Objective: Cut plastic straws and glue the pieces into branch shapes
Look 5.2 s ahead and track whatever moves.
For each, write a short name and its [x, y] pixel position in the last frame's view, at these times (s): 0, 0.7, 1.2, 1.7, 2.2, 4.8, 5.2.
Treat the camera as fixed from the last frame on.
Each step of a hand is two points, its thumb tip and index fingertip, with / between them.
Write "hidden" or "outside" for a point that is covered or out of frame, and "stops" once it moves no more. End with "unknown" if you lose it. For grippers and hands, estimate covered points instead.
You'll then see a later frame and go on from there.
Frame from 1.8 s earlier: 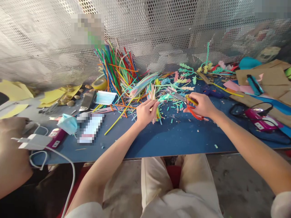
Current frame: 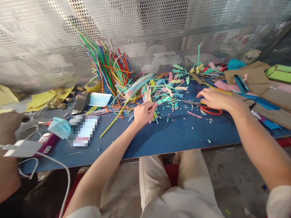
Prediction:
mint green leafy branch: [164, 100] [164, 100] [164, 99] [163, 98] [157, 79] hidden hidden
left hand: [157, 104]/[156, 108] [157, 104]/[156, 107] [157, 104]/[156, 107] [155, 103]/[155, 103] [147, 86]/[149, 87] [151, 99]/[150, 95] [152, 98]/[150, 95]
right hand: [199, 100]/[198, 99] [172, 99]/[173, 100] [173, 98]/[172, 100] [182, 94]/[185, 96] [185, 87]/[187, 79] [206, 74]/[202, 69] [176, 94]/[176, 94]

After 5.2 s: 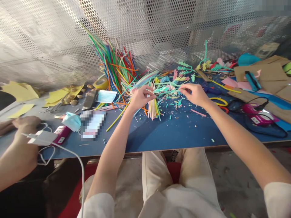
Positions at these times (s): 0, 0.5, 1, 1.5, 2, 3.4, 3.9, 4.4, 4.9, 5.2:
mint green leafy branch: hidden hidden hidden hidden hidden [153, 80] [149, 67] [160, 69] [168, 73] [171, 77]
mint green leafy branch: [193, 77] [193, 77] [193, 77] [193, 77] [193, 77] [193, 77] [205, 55] [177, 66] [174, 69] [177, 73]
left hand: [155, 95]/[153, 92] [154, 92]/[156, 91] [158, 91]/[158, 82] [163, 99]/[164, 97] [149, 94]/[151, 94] [142, 92]/[143, 93] [141, 87]/[141, 90] [147, 92]/[147, 92] [153, 94]/[153, 94] [151, 95]/[153, 95]
right hand: [179, 91]/[179, 91] [201, 78]/[199, 82] [186, 88]/[184, 90] [176, 99]/[176, 101] [198, 85]/[199, 87] [191, 91]/[193, 92] [205, 71]/[205, 77] [162, 88]/[167, 90] [153, 93]/[156, 95] [156, 91]/[158, 93]

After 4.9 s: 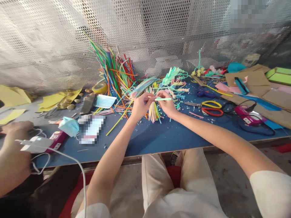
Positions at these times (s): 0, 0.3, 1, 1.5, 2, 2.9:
mint green leafy branch: [168, 79] [171, 82] [170, 86] [171, 91] [171, 89] [171, 93]
mint green leafy branch: [174, 75] [177, 79] [175, 84] [175, 89] [175, 88] [175, 92]
right hand: [155, 96]/[157, 98] [157, 95]/[158, 97] [175, 87]/[179, 85] [179, 90]/[179, 90] [183, 88]/[182, 89] [185, 87]/[184, 89]

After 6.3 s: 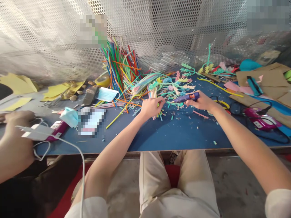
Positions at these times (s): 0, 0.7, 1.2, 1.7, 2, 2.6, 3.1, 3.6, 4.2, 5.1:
dark blue glue gun: [189, 97] [187, 98] [187, 98] [188, 98] [204, 81] [211, 96] stops
right hand: [184, 103]/[188, 106] [183, 103]/[190, 106] [182, 103]/[188, 106] [182, 103]/[188, 107] [196, 84]/[195, 90] [179, 102]/[177, 102] [179, 98]/[178, 99] [176, 97]/[176, 98] [174, 103]/[175, 103] [179, 95]/[179, 97]

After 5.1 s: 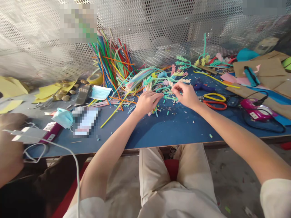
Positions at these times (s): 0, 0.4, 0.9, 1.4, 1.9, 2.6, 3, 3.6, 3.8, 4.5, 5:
mint green leafy branch: [167, 94] [168, 94] [165, 92] [166, 89] stops
left hand: [161, 98]/[163, 97] [159, 95]/[159, 89] [159, 94]/[157, 85] [155, 90]/[157, 91] [156, 91]/[157, 93] [155, 93]/[156, 96] [156, 93]/[155, 95] [157, 95]/[158, 96] [156, 95]/[157, 96] [157, 98]/[159, 89] [159, 97]/[162, 95]
right hand: [173, 89]/[173, 91] [183, 82]/[184, 89] [171, 96]/[169, 88] [177, 85]/[180, 80] [178, 85]/[181, 80] [179, 85]/[181, 80] [178, 86]/[180, 81] [178, 87]/[179, 82] [178, 87]/[178, 82] [177, 89]/[178, 83] [176, 90]/[177, 85]

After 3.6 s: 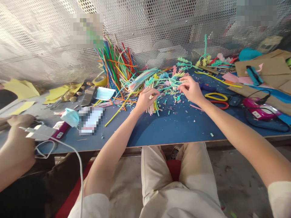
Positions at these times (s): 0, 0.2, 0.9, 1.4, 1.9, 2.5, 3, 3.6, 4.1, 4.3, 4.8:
mint green leafy branch: [168, 88] [168, 88] [167, 88] [168, 88] [175, 82] [179, 85] [180, 85] [171, 81] [152, 81] stops
left hand: [159, 95]/[159, 96] [158, 95]/[158, 95] [158, 97]/[160, 88] [160, 96]/[163, 95] [162, 100]/[165, 97] [159, 100]/[160, 94] [157, 99]/[158, 96] [159, 90]/[161, 89] [164, 93]/[165, 92] [161, 93]/[162, 92] [166, 98]/[165, 87]
right hand: [178, 87]/[180, 82] [178, 87]/[179, 82] [178, 89]/[178, 83] [176, 89]/[177, 85] [184, 82]/[185, 78] [190, 83]/[191, 82] [190, 85]/[191, 84] [181, 81]/[183, 81] [179, 85]/[181, 83] [177, 89]/[178, 83] [176, 91]/[176, 92]

